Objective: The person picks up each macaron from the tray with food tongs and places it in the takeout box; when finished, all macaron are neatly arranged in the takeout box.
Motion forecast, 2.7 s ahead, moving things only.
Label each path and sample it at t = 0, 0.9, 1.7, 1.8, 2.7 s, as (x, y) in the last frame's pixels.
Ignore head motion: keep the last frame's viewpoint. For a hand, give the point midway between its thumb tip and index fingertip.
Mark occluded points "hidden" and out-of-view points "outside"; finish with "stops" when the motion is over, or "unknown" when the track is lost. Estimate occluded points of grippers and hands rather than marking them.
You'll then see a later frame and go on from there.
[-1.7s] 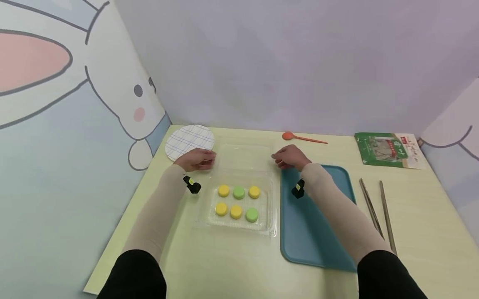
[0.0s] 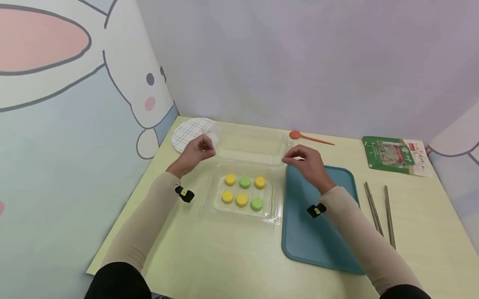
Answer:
clear plastic takeout box lid: (249, 145) (245, 178) (244, 189) stops
left hand: (212, 150) (208, 168) (204, 182) (203, 188) (202, 202)
right hand: (285, 159) (283, 192) (281, 211) stops

